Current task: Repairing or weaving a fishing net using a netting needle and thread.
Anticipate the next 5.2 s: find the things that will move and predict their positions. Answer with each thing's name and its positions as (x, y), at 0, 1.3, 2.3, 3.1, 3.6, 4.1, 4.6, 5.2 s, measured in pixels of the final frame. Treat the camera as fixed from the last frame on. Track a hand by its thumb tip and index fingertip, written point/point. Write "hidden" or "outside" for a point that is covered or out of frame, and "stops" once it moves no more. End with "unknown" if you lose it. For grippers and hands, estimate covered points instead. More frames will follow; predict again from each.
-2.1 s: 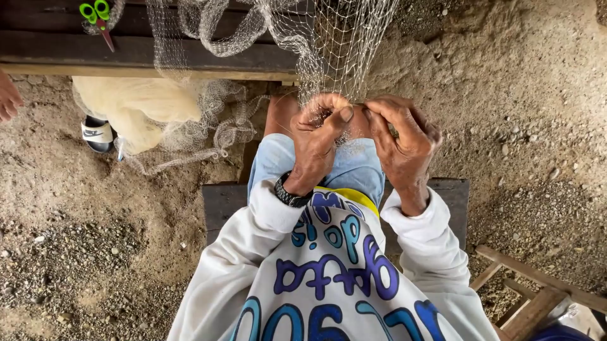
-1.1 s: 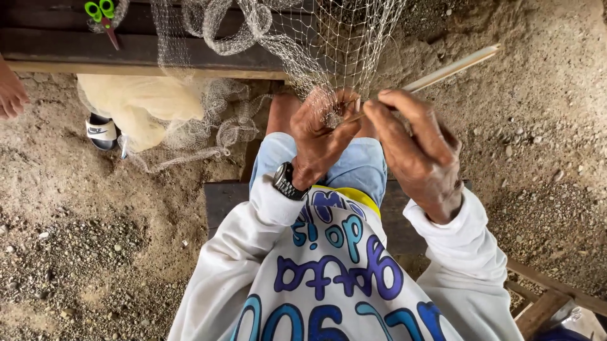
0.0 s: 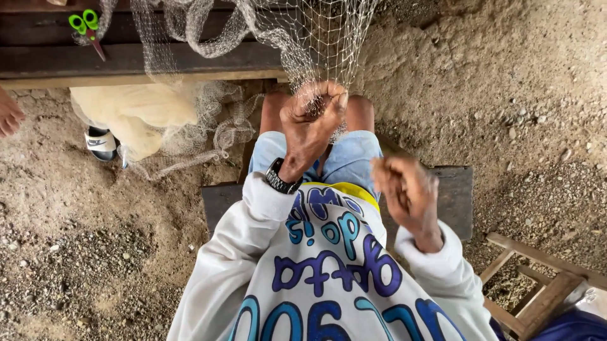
white mesh fishing net: (324, 49) (333, 48) (335, 48) (322, 56) (327, 59) (336, 64) stops
left hand: (312, 98)/(331, 86) (359, 102)/(362, 96) (332, 99)/(342, 87) (342, 115)/(340, 101) (348, 110)/(344, 101) (312, 110)/(326, 105) (314, 109)/(327, 106) (338, 118)/(334, 102)
right hand: (383, 175)/(379, 168) (386, 117)/(380, 119) (366, 223)/(359, 215) (358, 228)/(341, 211) (356, 228)/(342, 213) (343, 226)/(333, 213) (343, 226)/(333, 209) (346, 229)/(337, 214)

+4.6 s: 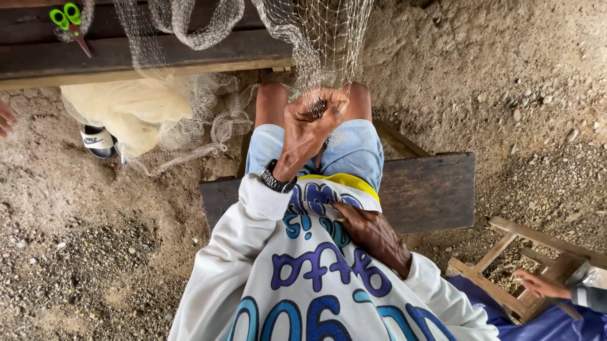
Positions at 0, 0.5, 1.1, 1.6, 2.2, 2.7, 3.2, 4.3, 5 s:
white mesh fishing net: (325, 49) (327, 51) (307, 50) (321, 54) (326, 55) (310, 47) (279, 46) (308, 35) (320, 31)
slender netting needle: hidden hidden (427, 219) hidden hidden hidden (477, 246) hidden (362, 75)
left hand: (305, 99)/(319, 95) (330, 110)/(326, 92) (316, 95)/(324, 91) (338, 111)/(339, 99) (344, 118)/(342, 104) (311, 105)/(317, 89) (290, 103)/(287, 106) (326, 90)/(332, 97) (337, 85)/(329, 73)
right hand: (339, 220)/(329, 203) (343, 223)/(333, 208) (432, 191)/(421, 183) (369, 215)/(363, 209) (344, 224)/(331, 211) (419, 206)/(409, 196) (492, 270)/(494, 262) (485, 41)/outside (367, 72)/(364, 66)

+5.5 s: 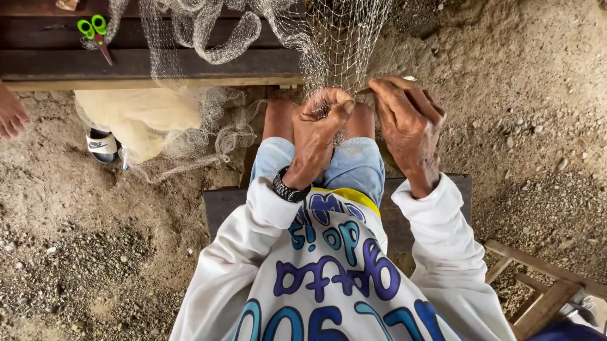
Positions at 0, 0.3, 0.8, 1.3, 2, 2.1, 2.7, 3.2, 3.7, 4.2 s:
white mesh fishing net: (337, 52) (341, 51) (327, 49) (329, 58) (325, 56) (326, 56) (335, 35) (347, 28) (350, 28) (350, 38)
slender netting needle: (381, 86) (364, 93) (408, 240) (362, 232) (371, 231) (373, 217) (400, 85) (405, 107) stops
left hand: (355, 102)/(346, 88) (363, 105)/(355, 91) (339, 100)/(339, 96) (343, 109)/(346, 101) (348, 110)/(344, 106) (344, 105)/(345, 103) (335, 89)/(337, 94) (329, 70)/(340, 62) (329, 74)/(345, 67) (341, 96)/(353, 93)
right hand: (378, 86)/(374, 80) (362, 101)/(362, 84) (421, 246)/(418, 249) (348, 217)/(339, 217) (358, 204)/(350, 204) (395, 170)/(378, 166) (395, 57)/(392, 62) (405, 74)/(392, 82) (408, 77)/(397, 84) (406, 75)/(390, 81)

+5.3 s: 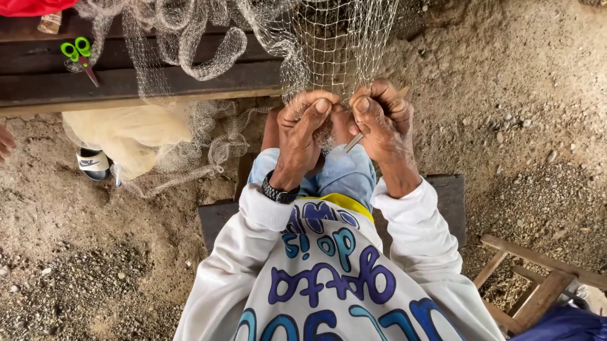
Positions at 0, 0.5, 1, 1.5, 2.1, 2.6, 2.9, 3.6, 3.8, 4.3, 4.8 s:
white mesh fishing net: (332, 52) (332, 49) (325, 49) (307, 41) (303, 43) (303, 44) (296, 44) (318, 36) (325, 34) (332, 39) (334, 44)
slender netting needle: (374, 123) (364, 133) (360, 127) (352, 119) (343, 126) (332, 136) (343, 125) (365, 128) (367, 129) (370, 133) (367, 135)
left hand: (325, 103)/(334, 97) (348, 100)/(350, 87) (345, 95)/(341, 90) (329, 92)/(329, 90) (328, 91)/(331, 98) (324, 95)/(324, 96) (308, 94)/(318, 94) (303, 82)/(321, 75) (310, 82)/(325, 73) (319, 84)/(330, 75) (325, 89)/(337, 86)
right hand: (361, 101)/(352, 101) (350, 106)/(349, 105) (348, 100)/(346, 102) (344, 76)/(340, 74) (336, 78)/(338, 83) (334, 78)/(330, 86) (360, 56)/(338, 63) (377, 78)/(378, 74) (379, 79)/(380, 76) (379, 84)/(383, 83) (375, 88)/(379, 84)

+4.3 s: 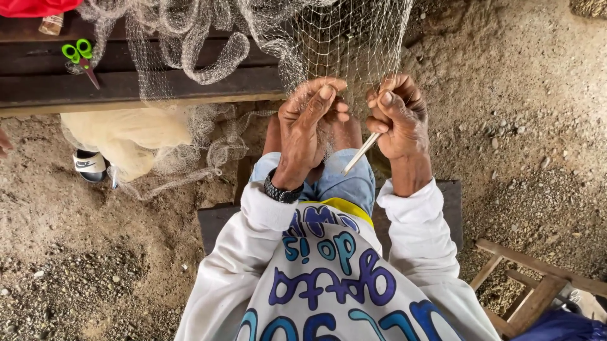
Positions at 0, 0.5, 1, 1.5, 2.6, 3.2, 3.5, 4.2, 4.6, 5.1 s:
white mesh fishing net: (340, 45) (341, 50) (342, 55) (341, 61) (318, 65) (302, 62) (311, 63) (308, 66) (308, 75) (312, 76)
slender netting needle: (375, 137) (371, 139) (372, 140) (371, 141) (379, 130) (491, 177) (460, 202) (453, 199) (444, 170) (353, 161)
left hand: (326, 89)/(337, 80) (332, 94)/(343, 91) (337, 95)/(347, 95) (336, 101)/(346, 107) (329, 110)/(335, 112) (319, 105)/(326, 105) (323, 108)/(331, 103) (319, 112)/(327, 116) (320, 115)/(329, 113) (326, 121)/(336, 116)
right hand: (384, 90)/(388, 88) (381, 93)/(383, 89) (381, 94)/(384, 90) (379, 99)/(382, 95) (414, 75)/(395, 75) (527, 151)/(511, 141) (475, 177)/(456, 174) (465, 184)/(462, 178) (420, 151)/(426, 147) (348, 149)/(352, 144)

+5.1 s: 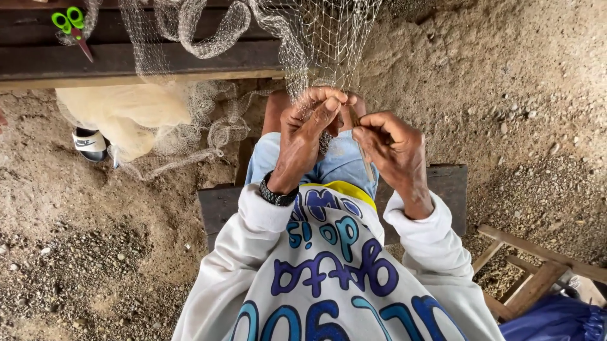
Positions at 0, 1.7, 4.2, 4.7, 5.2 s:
white mesh fishing net: (321, 49) (325, 54) (323, 61) (325, 62) (298, 47)
slender netting needle: (361, 144) hidden hidden hidden (583, 117)
left hand: (335, 99)/(345, 95) (318, 106)/(339, 99) (332, 121)/(328, 109) (335, 115)/(337, 118) (313, 97)/(314, 92)
right hand: (356, 132)/(361, 126) (358, 244)/(342, 235) unknown

